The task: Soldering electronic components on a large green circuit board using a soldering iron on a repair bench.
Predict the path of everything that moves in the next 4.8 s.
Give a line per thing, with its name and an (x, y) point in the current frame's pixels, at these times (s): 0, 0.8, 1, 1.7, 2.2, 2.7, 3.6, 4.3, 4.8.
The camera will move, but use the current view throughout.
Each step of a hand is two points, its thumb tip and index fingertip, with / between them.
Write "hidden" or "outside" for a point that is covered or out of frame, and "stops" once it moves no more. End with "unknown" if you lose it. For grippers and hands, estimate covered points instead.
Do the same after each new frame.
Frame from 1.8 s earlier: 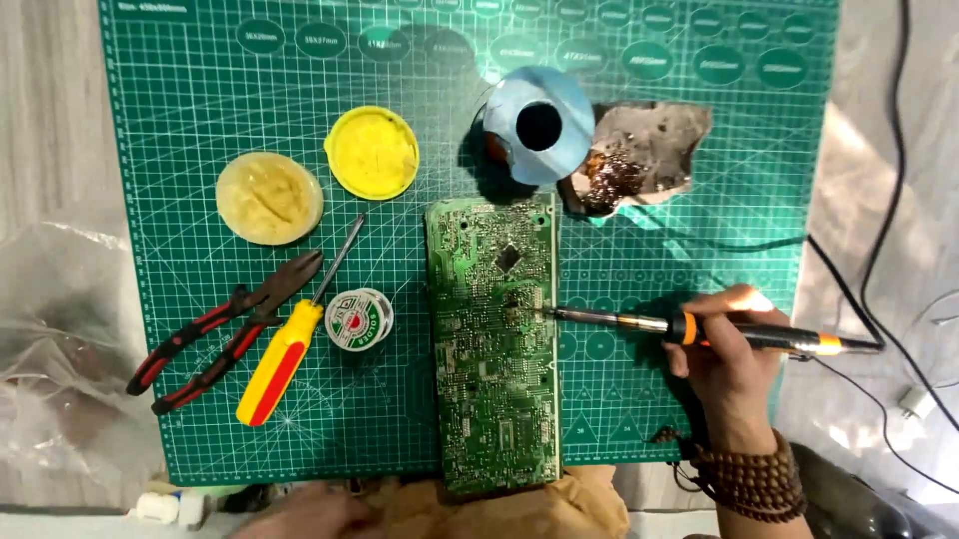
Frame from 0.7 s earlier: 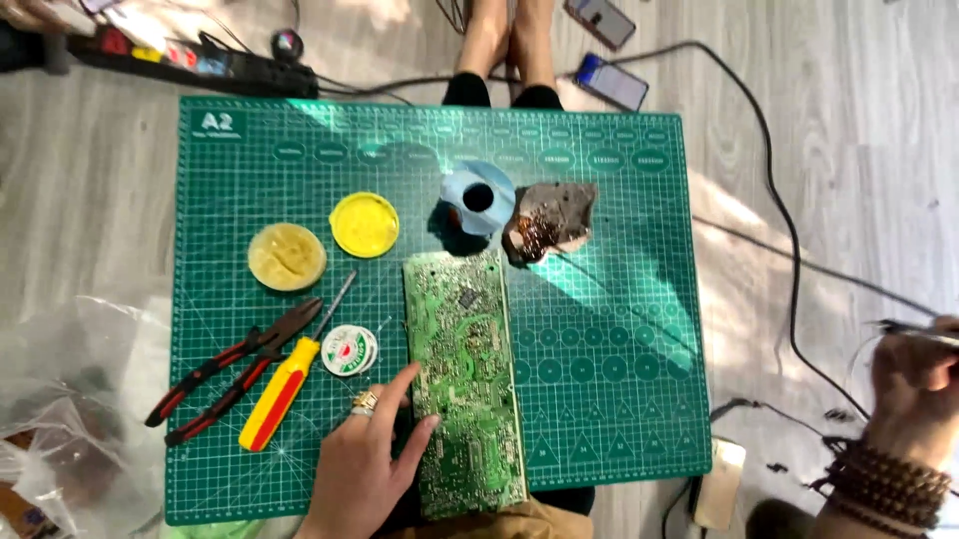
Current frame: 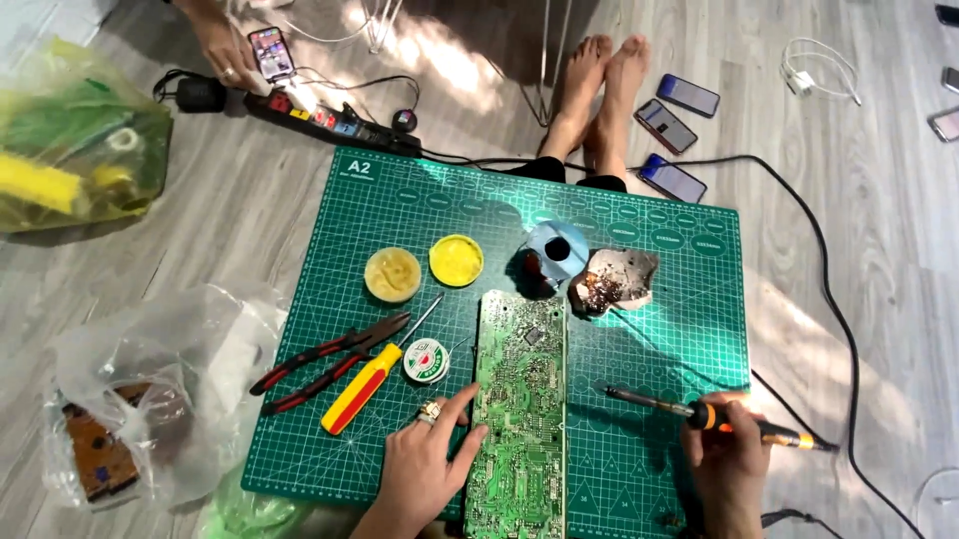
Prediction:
black and orange soldering iron: (713, 416) (681, 438) (683, 442) (677, 443) (679, 458) (686, 454) (697, 449) (694, 445) (693, 459)
left hand: (481, 433)/(474, 385) (491, 418)/(478, 374) (493, 410)/(480, 370) (495, 403)/(482, 373) (496, 414)/(493, 396) (498, 423)/(496, 402) (482, 432)/(481, 399) (484, 433)/(487, 400) (495, 403)/(493, 373)
right hand: (735, 412)/(711, 404) (689, 428)/(670, 422) (695, 432)/(673, 424) (694, 430)/(666, 425) (699, 451)/(675, 441) (715, 449)/(688, 439) (730, 451)/(701, 436) (731, 451)/(701, 433) (725, 458)/(696, 443)

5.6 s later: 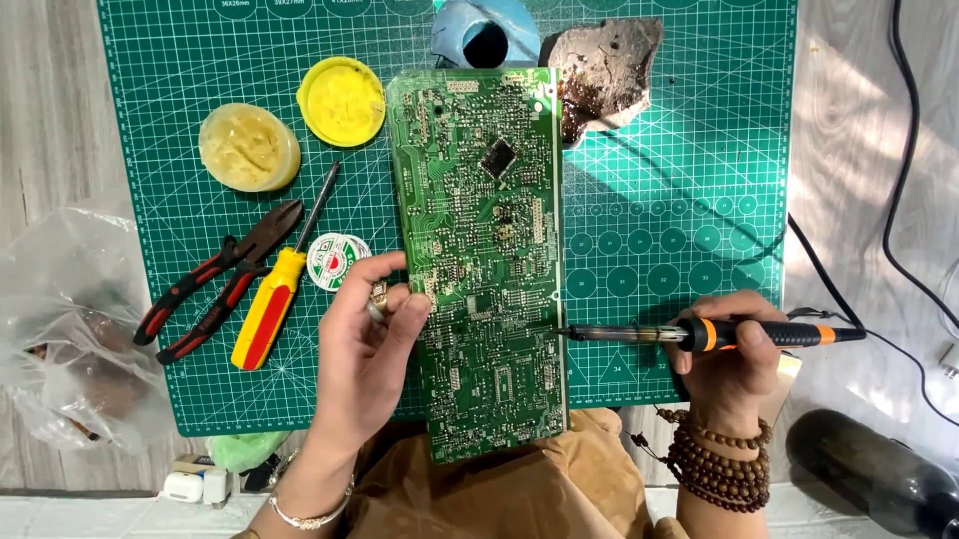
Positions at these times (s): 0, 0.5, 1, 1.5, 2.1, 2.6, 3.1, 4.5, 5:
large green circuit board: (485, 269) (471, 258) (492, 264) (506, 274) (503, 275) (502, 273) (480, 289) (467, 290) (474, 288)
black and orange soldering iron: (704, 334) (705, 341) (703, 336) (701, 331) (708, 325) (710, 322) (710, 320) (715, 281) (678, 227)
left hand: (430, 305)/(419, 263) (413, 292)/(402, 249) (433, 310)/(428, 270) (442, 316)/(441, 280) (434, 313)/(435, 279) (431, 311)/(434, 277) (424, 310)/(428, 271) (401, 308)/(402, 264) (374, 328)/(363, 254)
right hand: (746, 332)/(709, 313) (746, 335)/(709, 322) (743, 332)/(705, 315) (739, 326)/(704, 308) (747, 320)/(709, 305) (753, 319)/(715, 302) (751, 315)/(711, 295) (756, 273)/(720, 265) (704, 210)/(670, 207)

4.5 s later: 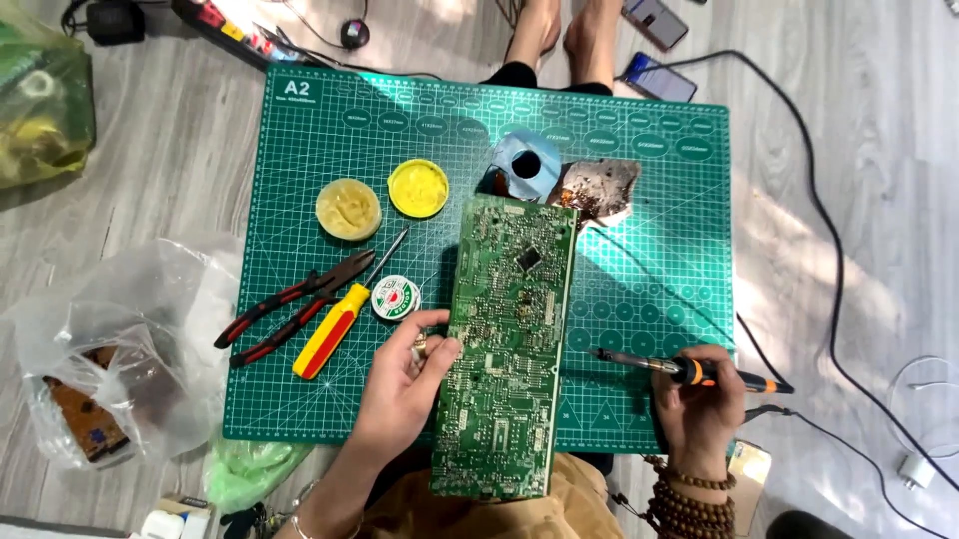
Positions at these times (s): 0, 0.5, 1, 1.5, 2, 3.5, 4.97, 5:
large green circuit board: (505, 344) (524, 316) (537, 324) (540, 314) (539, 311) (555, 264) (542, 270) (544, 269)
black and orange soldering iron: (692, 371) (664, 340) (648, 323) (648, 321) (643, 313) (652, 322) (661, 312) (660, 313)
left hand: (456, 349)/(459, 320) (456, 331)/(455, 286) (459, 334)/(456, 280) (462, 326)/(458, 270) (459, 322)/(456, 270) (459, 273)/(461, 201) (457, 271)/(455, 215) (457, 270)/(457, 214)
right hand: (722, 366)/(694, 358) (682, 327)/(657, 323) (666, 312)/(643, 307) (666, 313)/(644, 307) (664, 304)/(641, 298) (674, 317)/(645, 306) (689, 308)/(661, 299) (689, 308)/(662, 299)

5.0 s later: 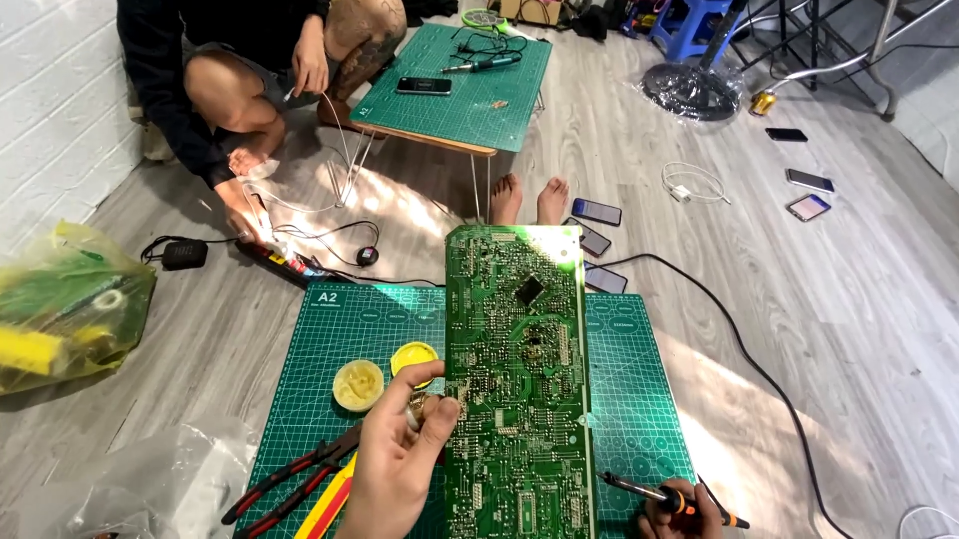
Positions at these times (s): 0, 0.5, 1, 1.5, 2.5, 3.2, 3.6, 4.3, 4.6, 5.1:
large green circuit board: (518, 401) (517, 401) (532, 422) (502, 465) (517, 491) (541, 505) stops
black and orange soldering iron: (673, 500) (677, 502) (696, 513) (712, 509) (730, 522) (724, 509) stops
left hand: (453, 404)/(451, 372) (453, 406)/(452, 377) (467, 426)/(471, 398) (455, 488)/(452, 462) (469, 511)/(468, 490) (496, 524)/(495, 497) (496, 518)/(493, 499) (491, 522)/(491, 498) stops
right hand: (698, 489)/(667, 483) (703, 491)/(670, 489) (721, 500)/(688, 494) (741, 493)/(704, 488) (761, 507)/(720, 500) (752, 489)/(720, 491) (743, 490)/(711, 490) (757, 484)/(720, 481) (758, 489)/(723, 488) (756, 491)/(719, 489)

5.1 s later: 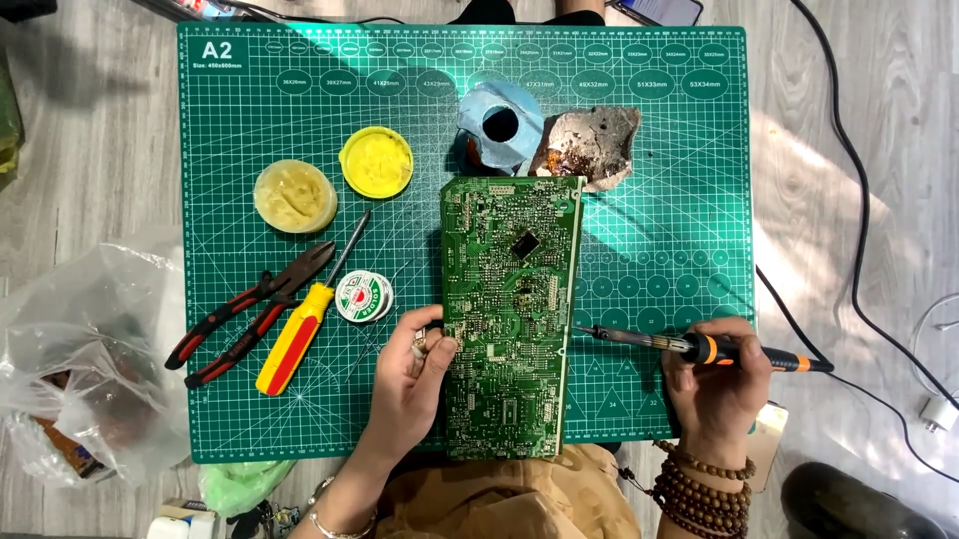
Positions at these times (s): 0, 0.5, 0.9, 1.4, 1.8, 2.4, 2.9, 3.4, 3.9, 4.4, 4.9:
large green circuit board: (508, 317) (506, 314) (501, 315) (498, 314) (497, 313) (496, 312) (473, 319) (466, 337) (473, 335) (489, 304) (496, 298)
black and orange soldering iron: (704, 347) (698, 350) (687, 355) (684, 349) (679, 348) (675, 350) (736, 262) (702, 238) (706, 239) (736, 280) (691, 348)
left hand: (453, 347)/(452, 312) (454, 346)/(451, 311) (448, 342)/(451, 309) (449, 343)/(450, 310) (449, 342)/(446, 309) (448, 342)/(446, 313) (427, 356)/(422, 332) (420, 370)/(418, 341) (425, 367)/(421, 338) (436, 342)/(426, 307) (447, 335)/(443, 305)
right hand: (750, 345)/(709, 332) (740, 346)/(702, 334) (733, 346)/(685, 334) (726, 345)/(684, 332) (719, 346)/(680, 332) (715, 345)/(676, 333) (767, 266)/(746, 250) (714, 236)/(702, 212) (715, 235)/(706, 211) (751, 286)/(746, 265) (720, 352)/(695, 334)

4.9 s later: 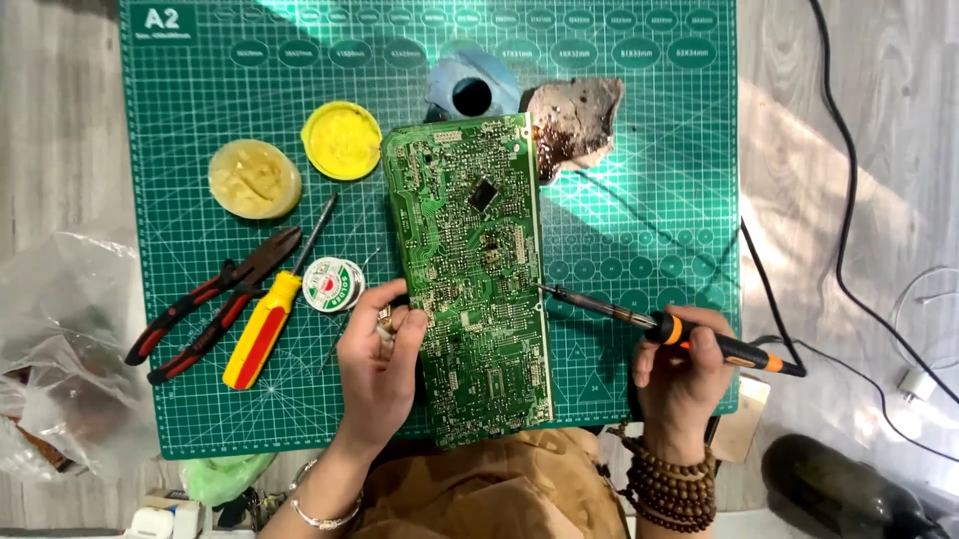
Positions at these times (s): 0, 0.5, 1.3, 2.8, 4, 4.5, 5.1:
large green circuit board: (472, 281) (473, 283) (469, 264) (481, 235) (464, 245) (482, 244) (503, 242)
black and orange soldering iron: (671, 329) (666, 328) outside outside outside hidden hidden
left hand: (421, 321)/(417, 290) (421, 314)/(417, 286) (418, 284)/(414, 254) (432, 278)/(425, 250) (416, 284)/(414, 259) unknown
right hand: (700, 332)/(675, 314) (707, 321)/(668, 311) outside outside unknown

